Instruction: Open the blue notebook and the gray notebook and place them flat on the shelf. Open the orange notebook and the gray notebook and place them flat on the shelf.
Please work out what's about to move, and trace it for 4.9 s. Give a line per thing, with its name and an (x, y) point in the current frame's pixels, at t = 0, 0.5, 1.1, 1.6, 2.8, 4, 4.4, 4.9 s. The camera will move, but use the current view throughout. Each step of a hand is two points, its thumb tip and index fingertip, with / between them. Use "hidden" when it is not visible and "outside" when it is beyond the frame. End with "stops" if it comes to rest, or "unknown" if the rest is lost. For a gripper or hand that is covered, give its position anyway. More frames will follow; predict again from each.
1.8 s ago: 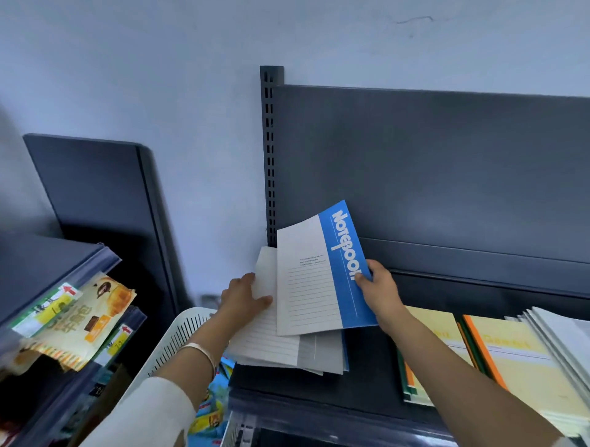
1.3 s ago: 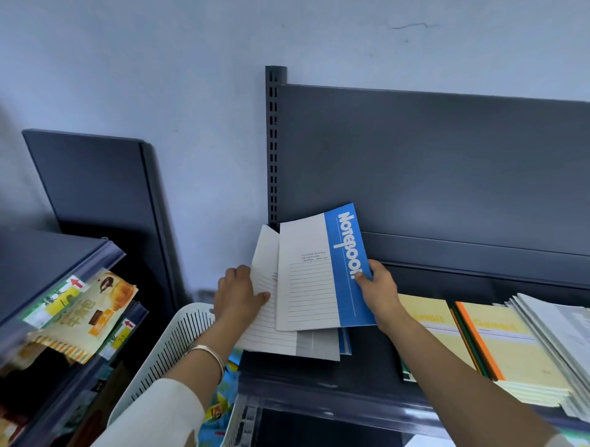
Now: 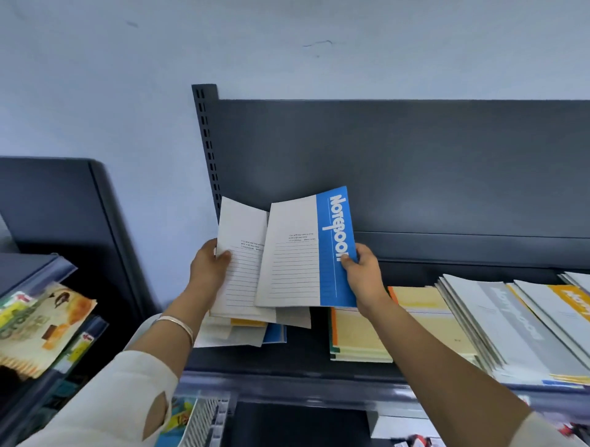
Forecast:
large blue-striped notebook: (307, 251) (281, 257) (356, 245) outside outside outside outside outside
large gray-striped notebook: (251, 263) (227, 277) (286, 246) (538, 270) outside outside outside outside
left hand: (225, 248)/(225, 240) (204, 263)/(206, 253) (256, 237)/(255, 228) (495, 249)/(487, 237) outside outside outside outside
right hand: (344, 251)/(344, 249) (310, 256)/(310, 252) (393, 256)/(392, 252) outside outside outside outside outside

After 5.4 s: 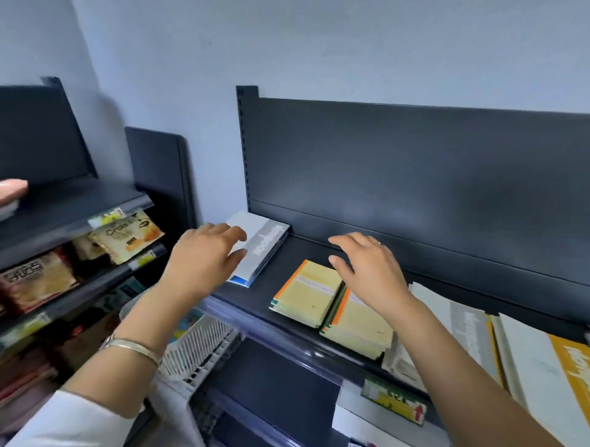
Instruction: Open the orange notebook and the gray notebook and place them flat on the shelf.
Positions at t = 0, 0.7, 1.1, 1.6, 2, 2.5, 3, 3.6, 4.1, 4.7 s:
large gray-striped notebook: (255, 240) (255, 240) (255, 240) (241, 246) (270, 241) (265, 239) (271, 227) (424, 277) (577, 370) outside
orange-striped notebook: hidden hidden hidden hidden (235, 245) (234, 242) (241, 217) (348, 252) (436, 326) (438, 327)
left hand: (243, 247)/(242, 234) (213, 205)/(215, 198) (216, 210)/(225, 204) (215, 246)/(229, 234) (224, 237)/(228, 218) (218, 237)/(217, 225) (217, 203)/(220, 197) (324, 239)/(328, 219) (413, 310)/(423, 277) (480, 372)/(480, 362)
right hand: (332, 252)/(329, 235) (250, 205)/(250, 196) (237, 218)/(245, 210) (248, 249)/(268, 241) (287, 239)/(290, 238) (283, 237)/(288, 237) (290, 233)/(293, 233) (471, 302)/(477, 304) outside outside

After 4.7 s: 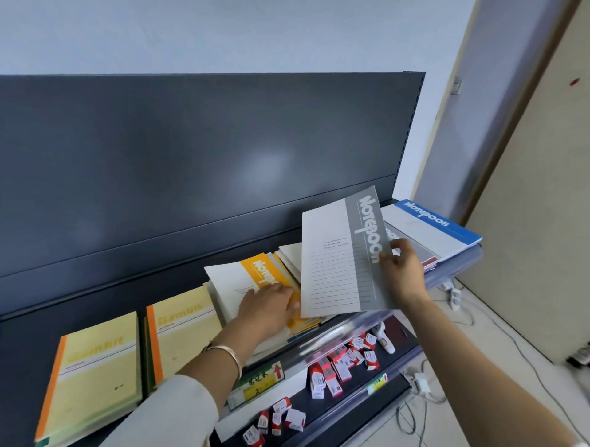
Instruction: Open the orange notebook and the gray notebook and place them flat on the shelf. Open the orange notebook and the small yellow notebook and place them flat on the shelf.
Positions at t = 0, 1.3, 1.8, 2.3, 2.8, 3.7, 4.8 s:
large gray-striped notebook: (344, 256) (383, 242) stops
left hand: (296, 301)/(291, 292) (370, 244)/(362, 237) (295, 256)/(289, 243) outside outside outside outside
right hand: (383, 248)/(383, 245) (386, 256)/(373, 244) (336, 248)/(322, 233) (53, 356)/(32, 328) outside outside outside

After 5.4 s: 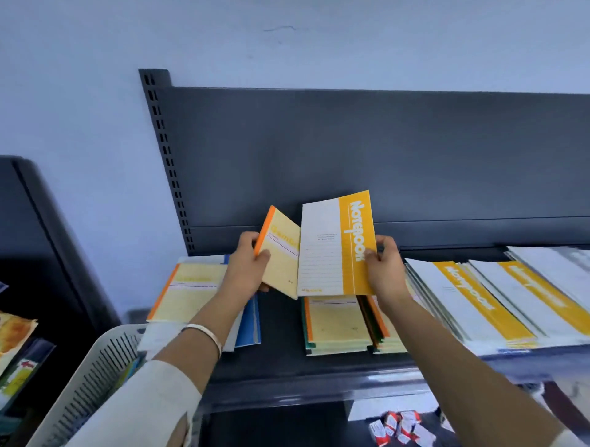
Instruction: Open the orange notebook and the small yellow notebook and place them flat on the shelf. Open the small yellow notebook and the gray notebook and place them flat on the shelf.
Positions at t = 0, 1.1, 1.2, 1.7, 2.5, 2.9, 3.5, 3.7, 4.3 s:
orange-striped notebook: (336, 246) (483, 267) (502, 268) (543, 295) (525, 294) stops
small yellow notebook: (279, 252) (399, 309) stops
left hand: (264, 247)/(263, 236) (390, 301)/(395, 294) (406, 294)/(409, 286) (513, 283)/(510, 277) (519, 298)/(508, 286) (429, 280)/(420, 268) (176, 298)/(177, 284) (164, 286)/(166, 275) (195, 281)/(182, 255)
right hand: (370, 244)/(369, 237) (543, 265)/(533, 256) (566, 265)/(556, 255) outside (547, 309)/(528, 292) (463, 275)/(446, 253) (262, 273)/(251, 256) (234, 267)/(225, 251) (226, 274)/(220, 259)

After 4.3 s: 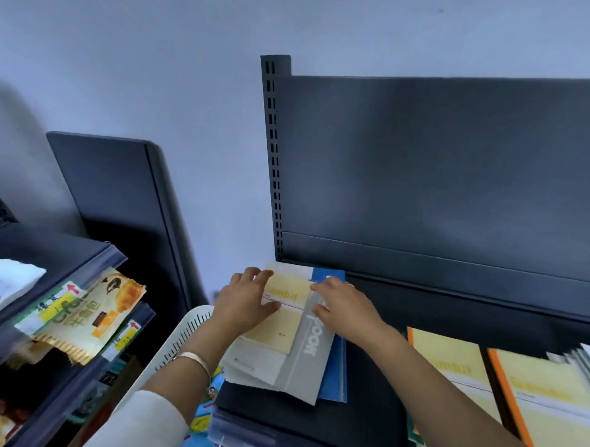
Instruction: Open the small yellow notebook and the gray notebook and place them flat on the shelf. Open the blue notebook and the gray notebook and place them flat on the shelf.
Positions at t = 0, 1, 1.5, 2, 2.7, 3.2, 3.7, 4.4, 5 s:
small yellow notebook: (279, 312) (276, 287) (412, 318) (583, 422) (581, 430) stops
small gray-striped notebook: (297, 348) (313, 319) (487, 343) outside outside outside stops
small blue-striped notebook: hidden (282, 329) (282, 329) (282, 329) (282, 329) (282, 329) (282, 329) (283, 326) (311, 319)
left hand: (279, 298)/(270, 264) (262, 275)/(259, 264) (387, 297)/(394, 274) (537, 399)/(549, 356) outside outside (347, 321)/(350, 297) (260, 320)/(247, 301) (258, 314)/(252, 301)
right hand: (314, 300)/(309, 278) (339, 304)/(340, 301) (559, 343)/(552, 340) outside outside outside (421, 330)/(410, 301) (287, 337)/(319, 294) (335, 313)/(347, 308)

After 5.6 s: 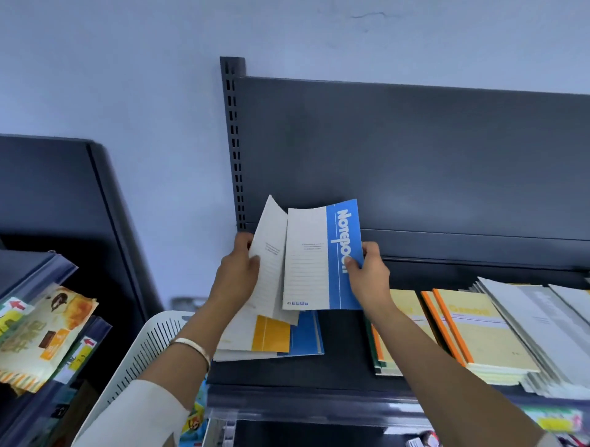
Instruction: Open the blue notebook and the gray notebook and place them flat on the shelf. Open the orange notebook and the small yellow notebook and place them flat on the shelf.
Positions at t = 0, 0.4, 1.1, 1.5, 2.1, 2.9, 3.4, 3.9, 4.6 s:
small blue-striped notebook: (323, 257) (519, 267) outside outside outside outside hidden hidden hidden
small gray-striped notebook: (272, 261) (415, 259) (545, 332) (526, 327) (525, 318) stops
left hand: (252, 253)/(254, 240) (414, 253)/(410, 231) (553, 321)/(559, 278) outside outside/(586, 326) (465, 308)/(447, 281) (268, 306)/(259, 277) (234, 262)/(231, 247) (233, 291)/(235, 272)
right hand: (350, 253)/(358, 250) (557, 269)/(565, 264) outside outside outside (514, 287)/(491, 260) (362, 279)/(347, 253) (286, 255)/(278, 239) (266, 302)/(281, 278)

